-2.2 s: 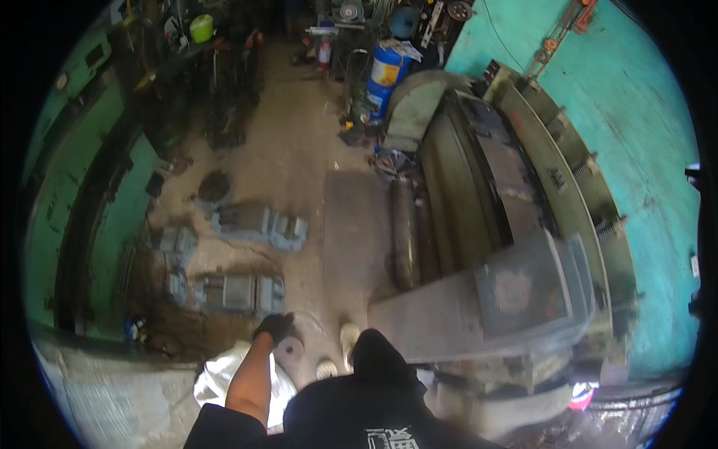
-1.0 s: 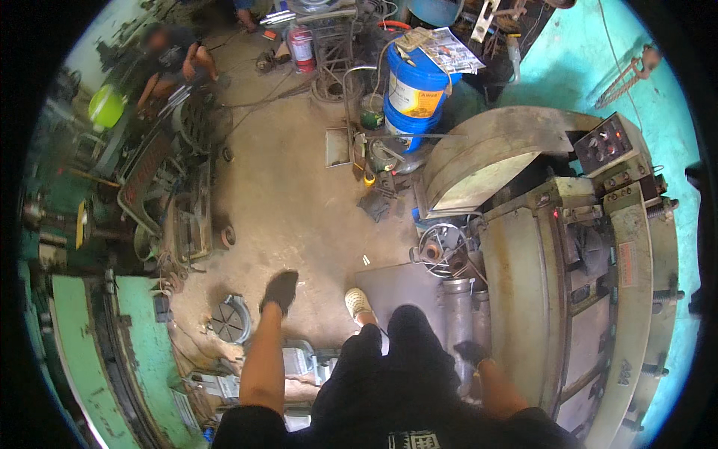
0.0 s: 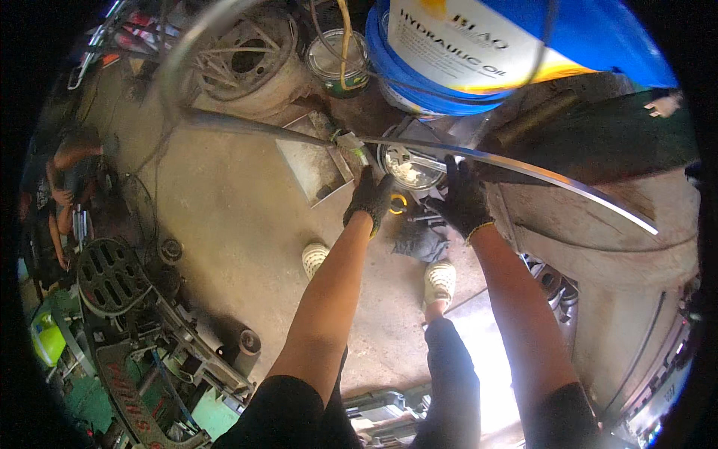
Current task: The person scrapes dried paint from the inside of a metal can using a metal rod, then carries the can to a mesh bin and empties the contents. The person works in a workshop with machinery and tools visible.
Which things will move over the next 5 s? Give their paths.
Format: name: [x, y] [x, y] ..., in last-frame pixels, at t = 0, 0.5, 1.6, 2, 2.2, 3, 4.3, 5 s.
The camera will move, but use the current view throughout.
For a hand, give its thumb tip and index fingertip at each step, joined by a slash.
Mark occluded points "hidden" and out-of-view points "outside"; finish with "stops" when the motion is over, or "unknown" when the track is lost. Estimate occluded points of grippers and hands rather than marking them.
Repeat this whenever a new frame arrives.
green paint can with white lid: [339, 63] [339, 63] [339, 63] [334, 63] [335, 69] [327, 91] [285, 111] [252, 253]
left hand: [393, 178]/[368, 166] [374, 186]/[372, 177] [312, 67]/[304, 64] [313, 62]/[302, 46] [332, 61]/[325, 45] [341, 69]/[335, 50] [263, 92]/[256, 74] [223, 263]/[227, 264]
right hand: [432, 198]/[450, 152] [412, 174]/[422, 137] [397, 299]/[410, 282] [395, 301]/[404, 282] [406, 298]/[418, 279] [274, 135]/[292, 128] [259, 151]/[272, 138] [271, 267]/[286, 238]

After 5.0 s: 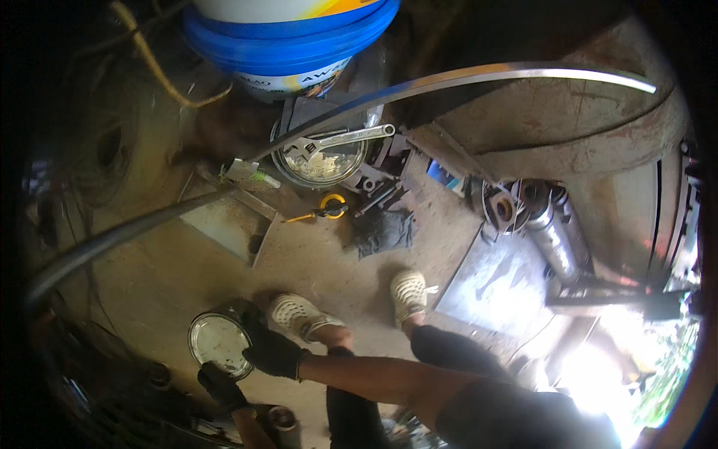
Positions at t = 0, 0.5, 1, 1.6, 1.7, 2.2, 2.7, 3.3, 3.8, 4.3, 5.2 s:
green paint can with white lid: [226, 339] [276, 339] [258, 330] [272, 338] stops
rectangular open gray-green can: hidden hidden hidden hidden hidden hidden hidden hidden hidden [422, 63] [407, 282]
left hand: [207, 361]/[212, 358] [270, 360]/[257, 357] [260, 357]/[249, 355] [294, 314]/[262, 302] [293, 314]/[264, 301] [292, 316]/[262, 307] [297, 309]/[263, 308] [285, 314]/[260, 309] [287, 308]/[258, 299] [284, 308]/[255, 300] [314, 320]/[286, 302]
right hand: [250, 347]/[247, 307] [299, 358]/[270, 334] [316, 299]/[318, 283] [371, 223]/[374, 203] [357, 219]/[360, 199] [325, 212]/[324, 196] [325, 213]/[321, 198] [325, 209]/[322, 195] [408, 70]/[415, 56] [447, 78]/[451, 69] [428, 284]/[423, 271]

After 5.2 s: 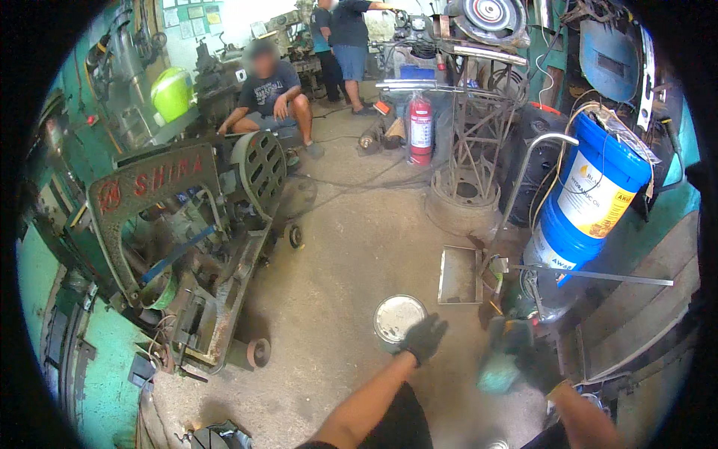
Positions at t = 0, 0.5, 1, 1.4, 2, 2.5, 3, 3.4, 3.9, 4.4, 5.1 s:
rectangular open gray-green can: [504, 356] [441, 374] [432, 367] [409, 380] [454, 378] stops
paintbrush with yellow handle: hidden hidden hidden hidden [460, 374] [460, 376] [469, 369] [481, 366] [499, 360] [518, 344] [461, 373]
left hand: [445, 325]/[435, 313] [450, 371]/[434, 358] [420, 377]/[410, 357] [411, 378]/[399, 361] [434, 378]/[435, 368] [435, 381]/[432, 367] [435, 376]/[432, 364] [442, 375]/[436, 366] [433, 368]/[423, 363] [448, 351]/[443, 340] [439, 386]/[435, 375]
right hand: [513, 364]/[516, 356] [450, 370]/[448, 369] [431, 362]/[427, 357] [410, 369]/[410, 359] [463, 367]/[458, 361] [460, 379]/[455, 372] [485, 368]/[486, 361] [495, 365]/[493, 356] [527, 341]/[520, 344] [544, 323]/[538, 337] [459, 367]/[459, 363]

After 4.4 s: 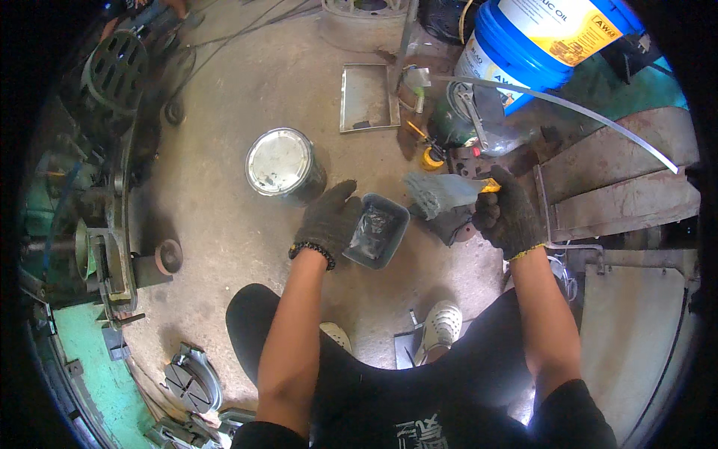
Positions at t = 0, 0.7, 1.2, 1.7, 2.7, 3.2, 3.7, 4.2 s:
rectangular open gray-green can: [376, 231] [383, 229] [384, 224] [396, 219] [386, 225] [382, 222] [388, 218] [393, 223]
paintbrush with yellow handle: [458, 191] [386, 227] [378, 224] [398, 217] [421, 219] [404, 221] [391, 235] [395, 231]
left hand: [354, 200]/[349, 185] [365, 244]/[360, 230] [358, 235]/[355, 229] [371, 226]/[366, 225] [355, 228]/[357, 215] [360, 233]/[356, 220] [358, 224]/[354, 215] [359, 223]/[359, 212]
right hand: [497, 163]/[489, 183] [381, 220]/[384, 213] [363, 235]/[367, 222] [416, 215]/[417, 208] [441, 218]/[437, 207] [406, 233]/[407, 215] [388, 247]/[387, 232] [395, 241]/[394, 228]

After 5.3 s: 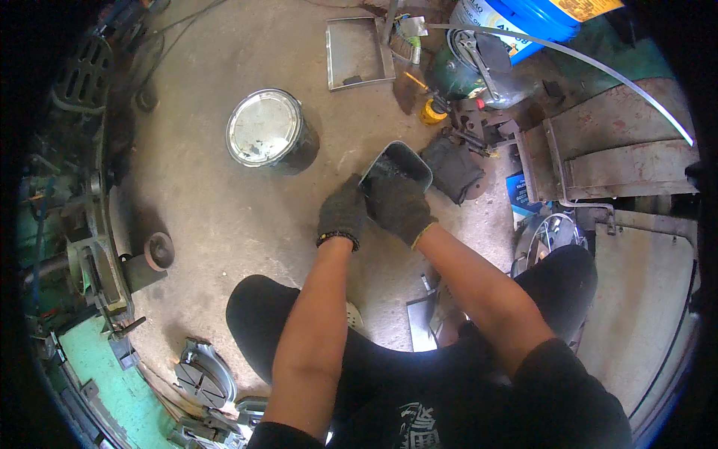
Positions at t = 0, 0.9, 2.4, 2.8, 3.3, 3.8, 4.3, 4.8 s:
rectangular open gray-green can: [396, 175] [402, 186] [398, 200] [397, 199] [393, 198] [400, 194] stops
paintbrush with yellow handle: [379, 182] [392, 193] hidden hidden hidden [393, 205] [391, 209] [398, 196]
right hand: [371, 194]/[371, 186] [396, 201]/[396, 192] [385, 211]/[381, 204] [399, 205]/[397, 199] [404, 208]/[400, 201] [392, 209]/[389, 203] [384, 217]/[384, 208] [396, 200]/[394, 191]

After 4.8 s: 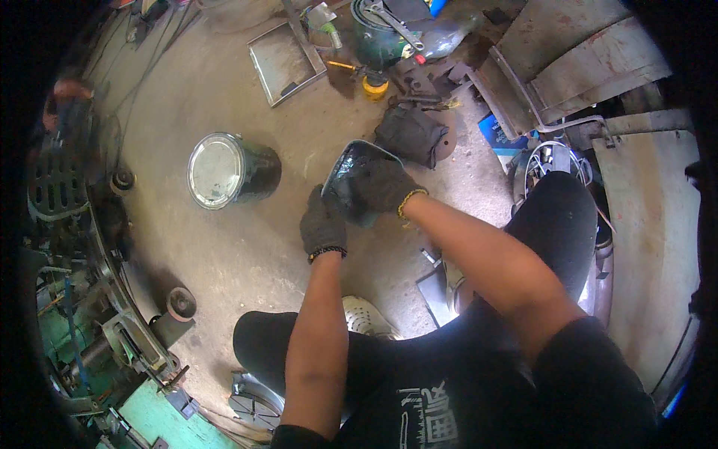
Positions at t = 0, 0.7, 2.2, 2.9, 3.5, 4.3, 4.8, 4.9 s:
rectangular open gray-green can: [359, 181] [368, 192] [369, 196] [370, 184] [362, 178] [374, 179] [385, 192] [414, 187]
paintbrush with yellow handle: [357, 186] hidden hidden [368, 200] [359, 194] [370, 200] [381, 205] [427, 191]
left hand: [328, 193]/[322, 188] [340, 199]/[334, 185] [348, 202]/[339, 188] [334, 193]/[328, 182] [333, 190]/[328, 181] [340, 191]/[333, 182] [343, 205]/[333, 189] [356, 209]/[344, 187]
right hand: [355, 191]/[352, 183] [368, 206]/[357, 199] [373, 200]/[367, 196] [360, 194]/[362, 199] [355, 203]/[355, 199] [359, 202]/[355, 192] [399, 209]/[365, 200] [459, 221]/[428, 192]

